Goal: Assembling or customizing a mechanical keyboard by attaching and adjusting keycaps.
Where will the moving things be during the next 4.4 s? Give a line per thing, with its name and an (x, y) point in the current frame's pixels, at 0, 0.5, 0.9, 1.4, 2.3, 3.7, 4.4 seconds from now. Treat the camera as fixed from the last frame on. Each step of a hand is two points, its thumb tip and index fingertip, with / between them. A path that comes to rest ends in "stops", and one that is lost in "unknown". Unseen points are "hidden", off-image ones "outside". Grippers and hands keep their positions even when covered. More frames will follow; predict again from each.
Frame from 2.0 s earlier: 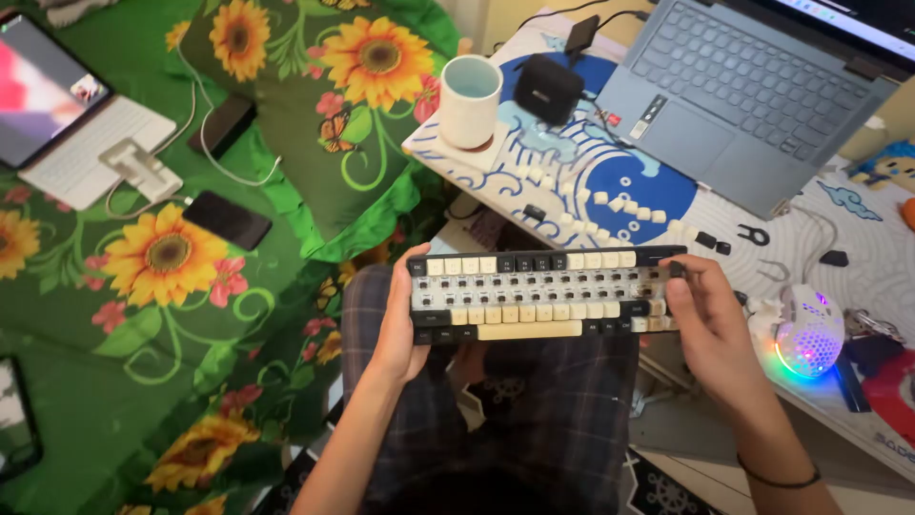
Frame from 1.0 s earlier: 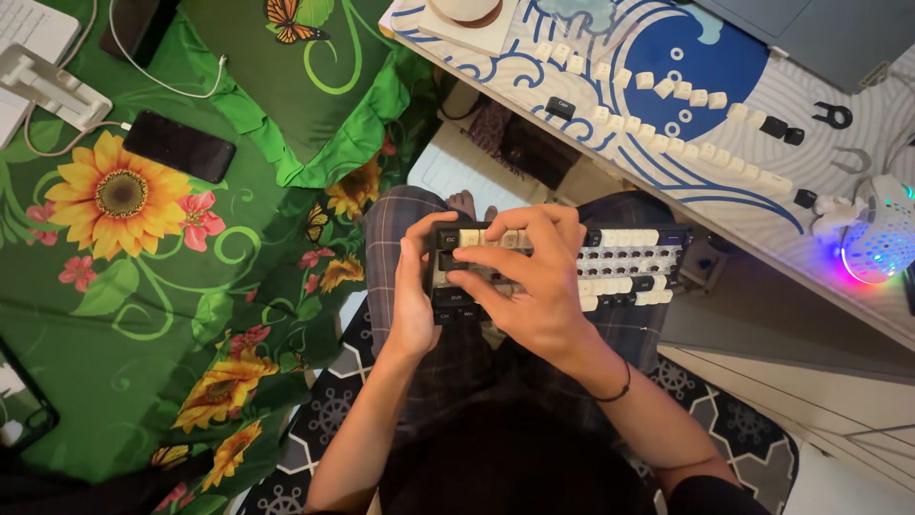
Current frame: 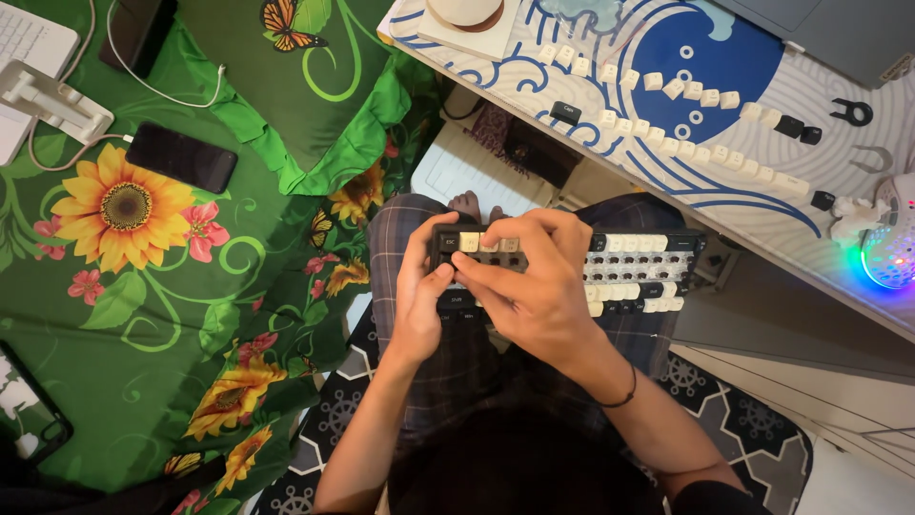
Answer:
cream Q keycap: (546, 54) (546, 54) (546, 54) (546, 54) (557, 66) (483, 246) (484, 249)
left hand: (449, 270)/(451, 218) (459, 270)/(460, 218) (458, 267)/(463, 220) (454, 260)/(457, 223) (457, 252)/(465, 219) (479, 257)/(467, 220) (471, 258)/(467, 221)
right hand: (463, 278)/(459, 263) (478, 270)/(475, 253) (480, 265)/(487, 223) (509, 235)/(516, 185) (549, 76)/(556, 68) (495, 254)/(497, 218) (496, 257)/(491, 216)

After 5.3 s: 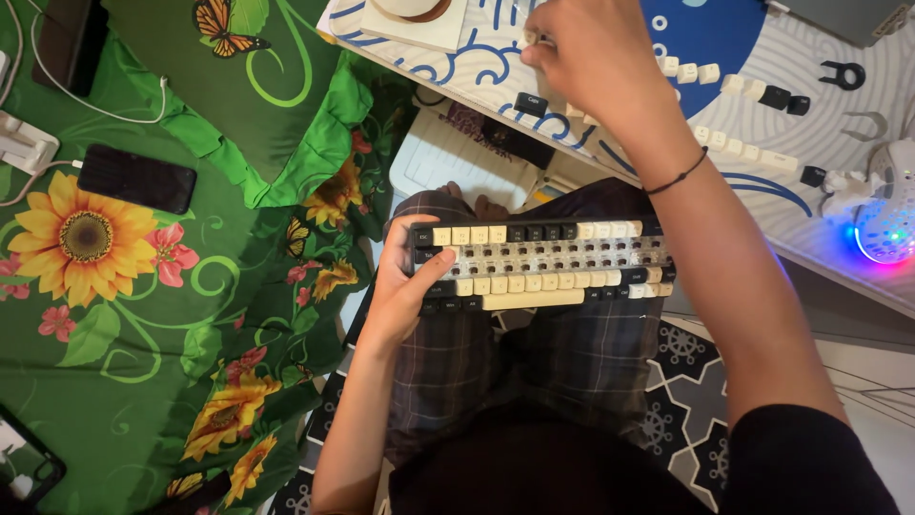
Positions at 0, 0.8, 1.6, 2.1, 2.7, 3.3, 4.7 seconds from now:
cream W keycap: (532, 39) (482, 252) (465, 255) (468, 254) (471, 253) (472, 250) (477, 246)
cream E keycap: (544, 53) (544, 53) (544, 53) (544, 53) (544, 53) (544, 53) (492, 251)
right hand: (522, 56)/(534, 40) (490, 265)/(491, 248) (488, 272)/(470, 251) (478, 263)/(477, 242) (478, 255)/(480, 221) (508, 202)/(513, 170) (495, 272)/(497, 257)

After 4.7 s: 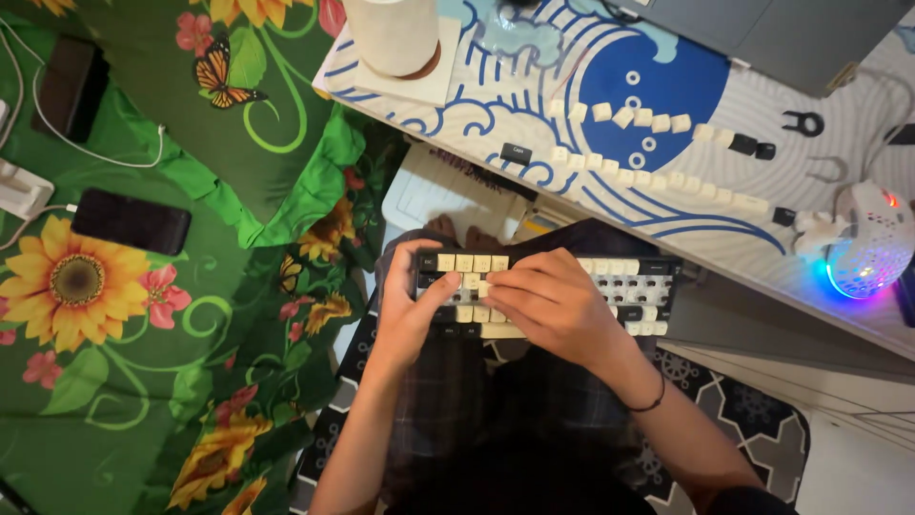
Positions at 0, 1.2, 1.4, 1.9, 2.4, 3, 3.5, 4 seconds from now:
black and cream mechanical keyboard: (543, 295) (541, 285) (544, 289) (593, 286) (601, 287) (590, 289) (590, 296) (593, 299)
black Tab keycap: (429, 280) (426, 267) (425, 268) (454, 232) (473, 239) (468, 247) (467, 256) (472, 260)
cream Q keycap: (452, 279) (448, 267) (448, 270) (477, 239) (497, 244) (492, 252) (492, 261) (496, 264)
cream W keycap: (470, 280) (465, 266) (466, 270) (496, 243) (516, 248) (512, 255) (511, 264) (515, 268)
cream E keycap: (485, 288) (484, 267) (486, 271) (515, 248) (538, 253) (533, 258) (532, 267) (536, 271)
cream R keycap: (555, 109) (555, 109) (555, 109) (555, 109) (581, 124) (586, 165) (562, 268) (563, 266)
left hand: (455, 276)/(440, 248) (475, 271)/(429, 234) (475, 273)/(430, 235) (522, 255)/(569, 266) (548, 227)/(612, 232) (528, 225)/(608, 235) (525, 252)/(586, 258) (525, 264)/(571, 271)
right hand: (488, 307)/(490, 292) (483, 313)/(490, 274) (515, 348)/(507, 257) (561, 333)/(574, 236) (592, 140)/(594, 126) (594, 182)/(600, 166) (584, 296)/(569, 277) (566, 297)/(567, 269)

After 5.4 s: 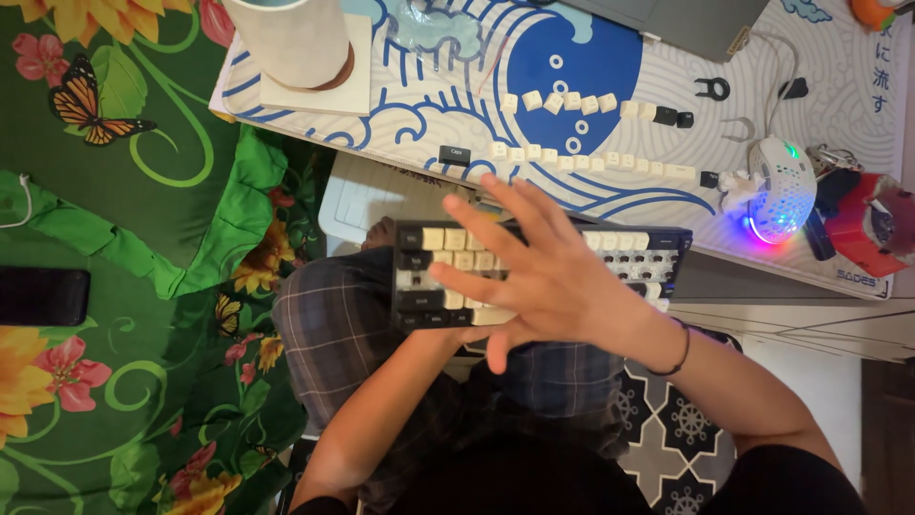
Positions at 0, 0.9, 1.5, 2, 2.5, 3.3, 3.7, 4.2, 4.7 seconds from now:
black and cream mechanical keyboard: (538, 276) (526, 265) (529, 265) (529, 265) (527, 264) (530, 266) (531, 269) (526, 271) (517, 264)
black Tab keycap: (415, 260) (404, 250) (397, 250) (399, 250) (395, 247) (397, 247) (402, 251) (396, 252) (389, 250)
cream Q keycap: (442, 259) (432, 251) (426, 251) (426, 250) (424, 247) (426, 247) (429, 251) (424, 252) (417, 250)
cream W keycap: (463, 260) (451, 250) (447, 250) (447, 249) (445, 246) (446, 248) (450, 252) (444, 252) (439, 249)
cream E keycap: (483, 260) (473, 251) (468, 250) (468, 250) (466, 246) (468, 248) (470, 252) (465, 253) (458, 249)
cream T keycap: (509, 103) (501, 91) (502, 253) (497, 250) (498, 246) (499, 251) (502, 253) (505, 256) (498, 248)
cream Y keycap: (532, 100) (532, 100) (532, 100) (532, 100) (532, 100) (532, 100) (532, 100) (532, 100) (521, 148)
left hand: (466, 267)/(522, 218) (453, 207)/(547, 213) (443, 239)/(498, 233) (447, 240)/(500, 235) (448, 241)/(497, 237) (456, 232)/(515, 229) (448, 238)/(507, 228) (448, 217)/(540, 218) (426, 217)/(530, 211)
right hand: (475, 373)/(434, 269) (503, 105)/(509, 89) (512, 269)/(514, 247) (508, 265)/(508, 245) (506, 289)/(506, 251) (521, 306)/(514, 252) (523, 340)/(503, 255) (551, 125)/(539, 98) (530, 165)/(532, 140)

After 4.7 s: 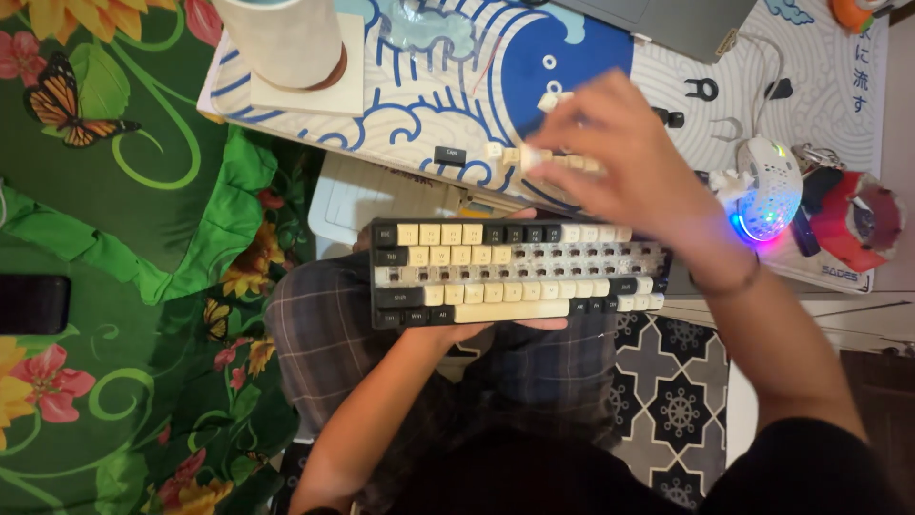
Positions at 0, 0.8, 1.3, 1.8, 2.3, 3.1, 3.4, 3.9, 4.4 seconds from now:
cream Y keycap: (533, 157) (524, 258) (522, 258) (523, 258) (519, 253) (523, 267) stops
left hand: (428, 223)/(532, 217) (434, 224)/(531, 220) (440, 231)/(526, 221) (437, 227)/(530, 218) (452, 238)/(514, 231) (433, 241)/(491, 228) (441, 226)/(523, 225) (426, 247)/(478, 228) (443, 223)/(534, 224)
right hand: (534, 172)/(537, 148) (529, 277)/(529, 251) (528, 274)/(533, 260) (550, 282)/(535, 261) (520, 312)/(525, 257) (533, 365)/(528, 271) (535, 384)/(522, 288) (527, 371)/(511, 267) (572, 194)/(579, 166)

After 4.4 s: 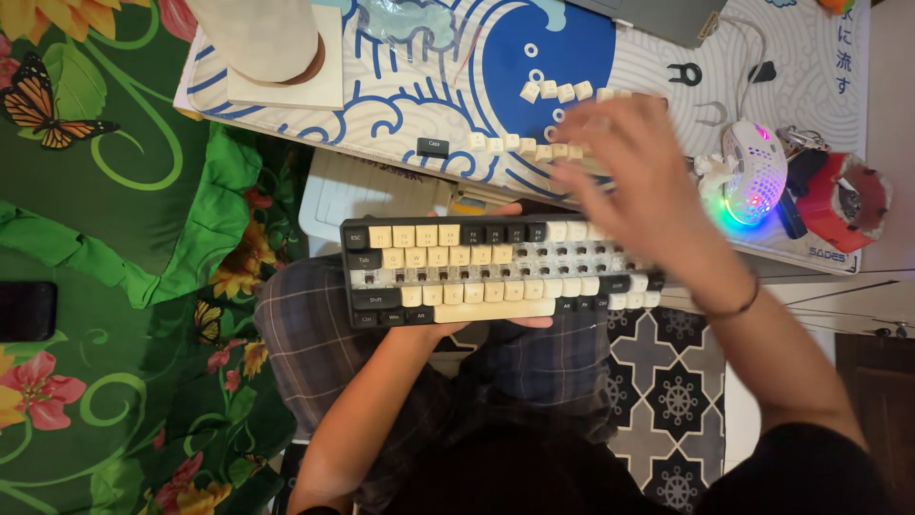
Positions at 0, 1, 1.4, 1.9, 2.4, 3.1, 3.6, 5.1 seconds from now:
cream U keycap: (530, 92) (570, 160) (556, 233) (568, 250) (585, 199) (548, 216) (516, 252) (518, 256)
right hand: (554, 179)/(560, 149) (571, 177)/(562, 141) (560, 250)/(547, 222) (573, 267)/(570, 237) (581, 215)/(588, 193) (555, 240)/(554, 204) (525, 275)/(521, 248) (537, 320)/(533, 257)

